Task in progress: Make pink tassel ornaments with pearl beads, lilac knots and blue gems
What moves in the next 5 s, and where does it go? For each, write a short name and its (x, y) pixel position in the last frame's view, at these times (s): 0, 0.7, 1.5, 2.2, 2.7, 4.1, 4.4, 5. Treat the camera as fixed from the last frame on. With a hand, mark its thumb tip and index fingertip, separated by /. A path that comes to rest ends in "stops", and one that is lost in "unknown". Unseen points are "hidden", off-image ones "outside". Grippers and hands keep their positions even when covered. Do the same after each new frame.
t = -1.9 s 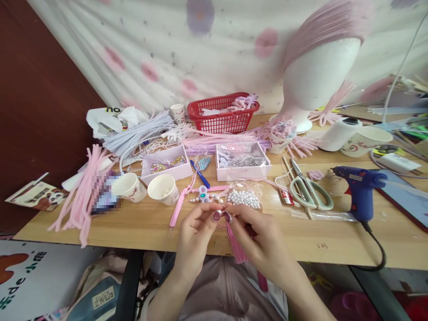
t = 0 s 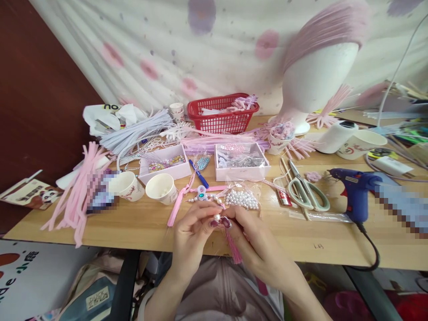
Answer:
left hand: (216, 217)/(220, 213) (217, 217)/(221, 214) (216, 221)/(220, 217) (216, 220)/(219, 216) (219, 221)/(221, 217) (212, 211)/(220, 217) (219, 214)/(220, 216) (218, 209)/(217, 223)
right hand: (227, 223)/(218, 226) (228, 225)/(215, 230) (225, 223)/(220, 233) (225, 226)/(217, 232) (226, 225)/(220, 236) (226, 223)/(228, 239) (224, 220)/(227, 236) (224, 222)/(223, 234)

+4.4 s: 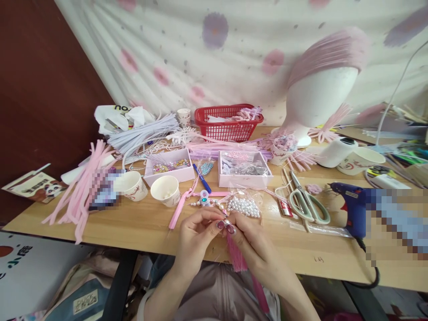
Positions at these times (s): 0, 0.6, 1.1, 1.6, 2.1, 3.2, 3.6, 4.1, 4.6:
pink tassel in a clear sleeve: (259, 292) (258, 290) hidden hidden hidden (265, 225) (267, 233) (266, 231) (276, 223)
left hand: (223, 219)/(224, 221) (223, 214)/(221, 228) (230, 207)/(228, 222) (219, 189)/(214, 194) (237, 185)/(230, 183) (255, 204)/(257, 209) (253, 200)/(257, 206) (255, 199)/(261, 207) (232, 207)/(240, 205)
right hand: (228, 225)/(230, 241) (228, 227)/(226, 240) (238, 213)/(239, 231) (232, 221)/(237, 240) (265, 211)/(255, 215) (274, 211)/(264, 200) (258, 211)/(255, 208) (255, 209)/(252, 210) (280, 199)/(275, 199)

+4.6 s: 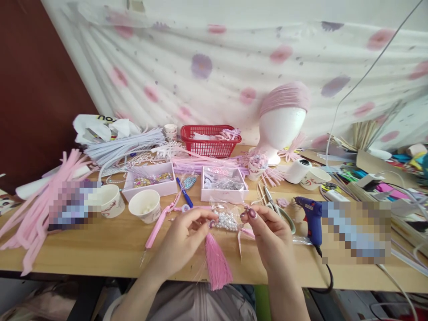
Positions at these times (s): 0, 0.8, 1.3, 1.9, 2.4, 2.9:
pink tassel in a clear sleeve: (247, 233) (232, 239) (244, 242) stops
left hand: (210, 219)/(217, 218) (114, 222)/(131, 198) (158, 203)/(173, 200) (192, 178)/(189, 179) (191, 182)/(187, 180) (190, 182)/(188, 178)
right hand: (250, 210)/(247, 211) (271, 184)/(276, 184) (282, 198)/(283, 200) (274, 207)/(273, 206) (267, 211)/(265, 209) (264, 212)/(259, 209)

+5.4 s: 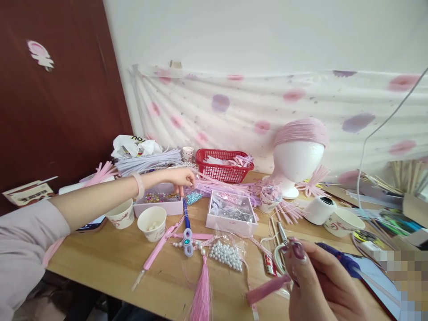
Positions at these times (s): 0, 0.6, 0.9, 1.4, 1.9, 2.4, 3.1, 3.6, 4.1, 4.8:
pink tassel in a clear sleeve: (267, 289) (255, 287) (250, 286) hidden hidden hidden hidden hidden hidden hidden
small blue bead: hidden hidden (199, 170) (209, 249) (211, 247) (209, 255) (210, 257) (212, 253) stops
left hand: (191, 187)/(194, 190) (189, 173)/(192, 174) (196, 173)/(196, 175) (212, 246)/(218, 243) (214, 243)/(219, 241) (206, 252)/(218, 253) (203, 251)/(223, 254) (208, 250)/(226, 245) (213, 247)/(213, 247) (213, 245)/(211, 249)
right hand: (292, 248)/(294, 244) (281, 241)/(285, 240) (272, 242)/(273, 240) (223, 270)/(214, 264) (226, 266)/(216, 260) (223, 271)/(214, 266) (221, 270)/(214, 268) (222, 263)/(213, 256) (221, 260)/(212, 258) (222, 261)/(212, 254)

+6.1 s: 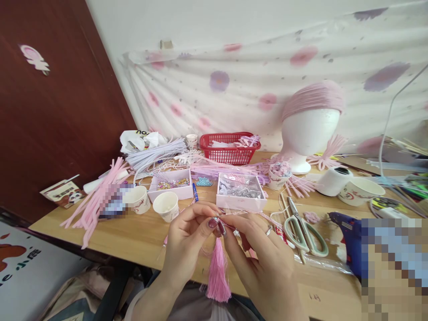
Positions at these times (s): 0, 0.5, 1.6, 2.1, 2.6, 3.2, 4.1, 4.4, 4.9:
pink tassel in a clear sleeve: (252, 254) (251, 255) hidden hidden hidden hidden hidden hidden (234, 247)

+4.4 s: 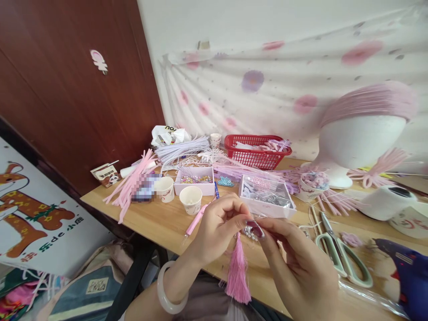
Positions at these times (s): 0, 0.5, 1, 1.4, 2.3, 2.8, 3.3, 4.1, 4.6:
pink tassel in a clear sleeve: hidden (267, 251) hidden hidden hidden (277, 268) (266, 259) (269, 257) (271, 256)
small blue bead: hidden (254, 220) (256, 225) (256, 228) (251, 220) hidden hidden hidden hidden
left hand: (256, 213)/(248, 225) (253, 218)/(249, 214) (256, 221)/(252, 224) (255, 219)/(252, 229) (234, 198)/(246, 202) (256, 193)/(250, 204) (259, 187)/(248, 196) (268, 211)/(269, 214) (268, 219)/(271, 222)
right hand: (262, 233)/(254, 226) (265, 228)/(259, 222) (263, 230)/(257, 229) (261, 232)/(256, 232) (256, 226)/(252, 224) (264, 224)/(259, 228) (271, 213)/(254, 218) (275, 229)/(275, 227) (267, 226)/(263, 221)

